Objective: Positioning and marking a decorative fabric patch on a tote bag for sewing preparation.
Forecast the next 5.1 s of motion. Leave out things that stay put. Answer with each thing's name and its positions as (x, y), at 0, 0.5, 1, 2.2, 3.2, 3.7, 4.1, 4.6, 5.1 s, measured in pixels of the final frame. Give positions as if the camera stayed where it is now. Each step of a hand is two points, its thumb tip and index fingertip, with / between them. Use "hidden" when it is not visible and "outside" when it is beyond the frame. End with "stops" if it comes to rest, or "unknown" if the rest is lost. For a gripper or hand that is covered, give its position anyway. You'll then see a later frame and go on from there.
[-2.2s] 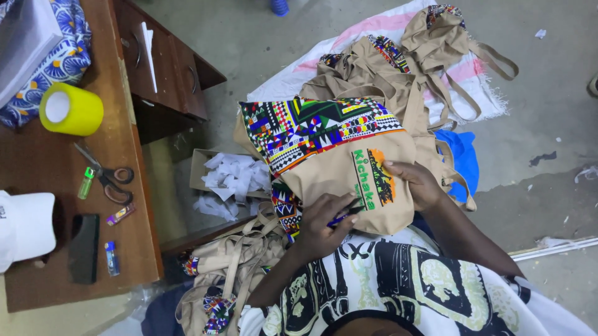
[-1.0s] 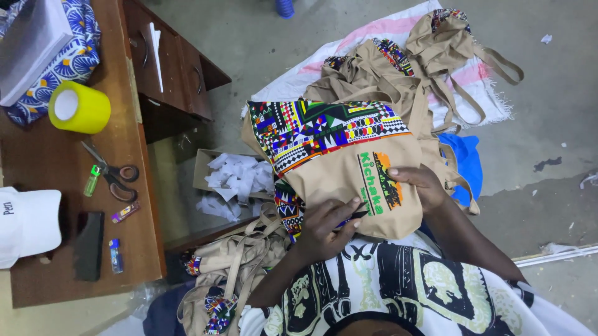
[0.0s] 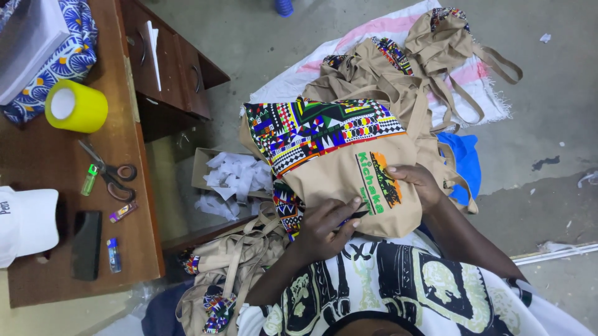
right hand: (390, 175)/(374, 172) (388, 177)/(371, 174) (386, 168)/(366, 167) (380, 192)/(367, 167) stops

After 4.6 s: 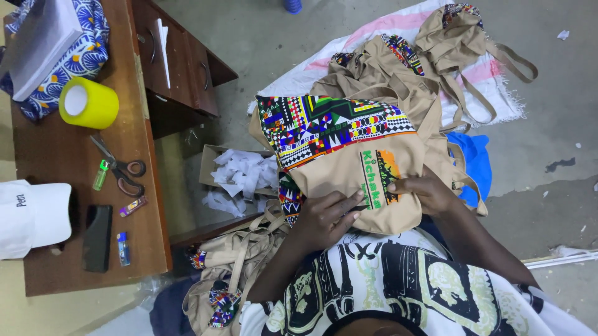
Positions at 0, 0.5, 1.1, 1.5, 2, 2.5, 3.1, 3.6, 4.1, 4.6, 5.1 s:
purple thread snips: (353, 210) (354, 211) (353, 205) (364, 212) (368, 210) (371, 208) (370, 217) (372, 218) (370, 214) (371, 209) (373, 207)
left hand: (356, 212)/(366, 194) (358, 214)/(362, 194) (358, 209)/(362, 195) (372, 216)/(374, 196) (372, 217)/(376, 201) (373, 214)/(374, 200) (376, 222)/(377, 207) (373, 224)/(375, 208) (374, 219)/(376, 204) (372, 215)/(373, 207) (376, 213)/(377, 203)
right hand: (382, 193)/(370, 176) (382, 191)/(369, 166) (384, 181)/(370, 164) (381, 179)/(373, 158) (376, 187)/(369, 161) (374, 185)/(368, 169) (372, 183)/(372, 174) (371, 178)/(372, 171) (370, 177)/(370, 168) (370, 179)/(365, 159) (371, 181)/(368, 168)

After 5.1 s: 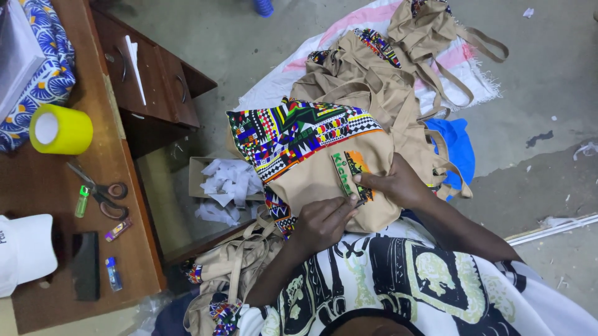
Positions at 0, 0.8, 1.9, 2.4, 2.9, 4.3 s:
right hand: (352, 179)/(348, 166) (351, 181)/(352, 176) stops

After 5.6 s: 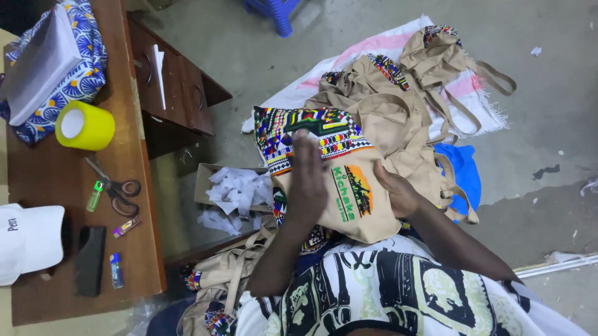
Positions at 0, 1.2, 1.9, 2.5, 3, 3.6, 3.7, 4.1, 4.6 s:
purple thread snips: hidden (338, 192) (342, 197) (346, 197) (348, 199) (344, 199) (345, 199) (345, 199) (348, 194)
left hand: (335, 193)/(344, 176) (349, 196)/(347, 173) (345, 201)/(351, 185) (349, 202)/(352, 188) (350, 200)/(356, 187) (350, 202)/(353, 184) (350, 202)/(353, 184) (349, 201)/(354, 187) (347, 196)/(351, 182)
right hand: (378, 165)/(350, 172) (360, 198)/(359, 173) (367, 199)/(363, 188) (365, 201)/(362, 189) (366, 202)/(364, 189) (363, 200)/(363, 189) stops

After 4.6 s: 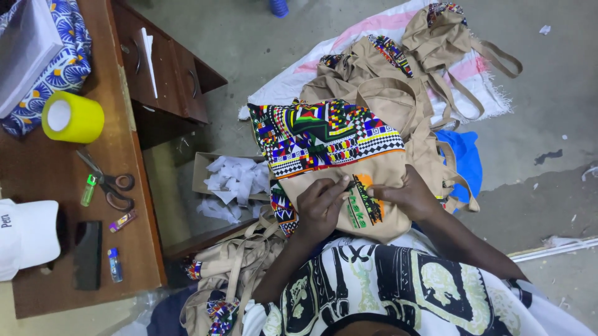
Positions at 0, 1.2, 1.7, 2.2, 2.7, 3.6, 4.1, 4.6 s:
beige tote bag with patterned panel and Kichaka logo: (333, 167) (334, 168) (334, 168) (334, 166) (336, 168) (332, 170) (365, 156) (328, 158)
purple thread snips: (348, 188) (357, 209) (362, 204) (360, 205) (361, 207) (354, 202) (219, 208) (127, 254)
left hand: (347, 190)/(350, 176) (359, 212)/(364, 197) (356, 209)/(362, 200) (359, 209)/(364, 196) (360, 208)/(366, 196) (358, 203)/(360, 189) (252, 190)/(238, 179) (120, 243)/(125, 239)
right hand: (360, 192)/(360, 181) (376, 167)/(362, 173) (372, 168)/(362, 172) (373, 170)/(359, 165) (372, 174)/(360, 166) (360, 183)/(357, 182) (435, 173)/(404, 156) (373, 167)/(372, 145)

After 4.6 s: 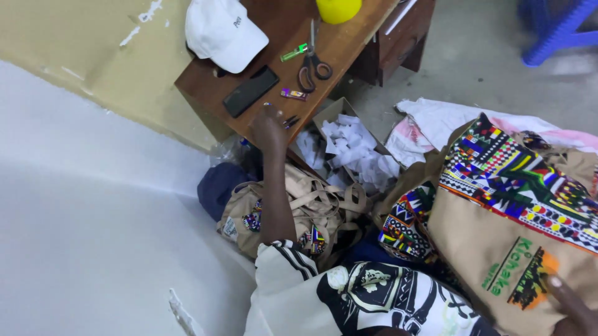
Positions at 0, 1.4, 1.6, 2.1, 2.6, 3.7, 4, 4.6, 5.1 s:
purple thread snips: (289, 122) (287, 135) stops
blue lighter: hidden (496, 252) (495, 253) (491, 264) (485, 271) (497, 241) (495, 248) (488, 260) (494, 258)
left hand: (275, 108)/(276, 108) (508, 237)/(492, 263) (506, 238)/(488, 263) (499, 251)/(478, 270) (494, 258)/(469, 275) (502, 227)/(480, 250) (498, 235)/(474, 252) (492, 243)/(465, 261) (499, 244)/(471, 257)
right hand: (552, 274)/(573, 259) (550, 287)/(583, 272) (553, 293)/(583, 280) (557, 290)/(585, 275) (567, 292)/outside (550, 290)/(581, 274) (565, 296)/(590, 281) (586, 298)/outside (584, 287)/(579, 264)

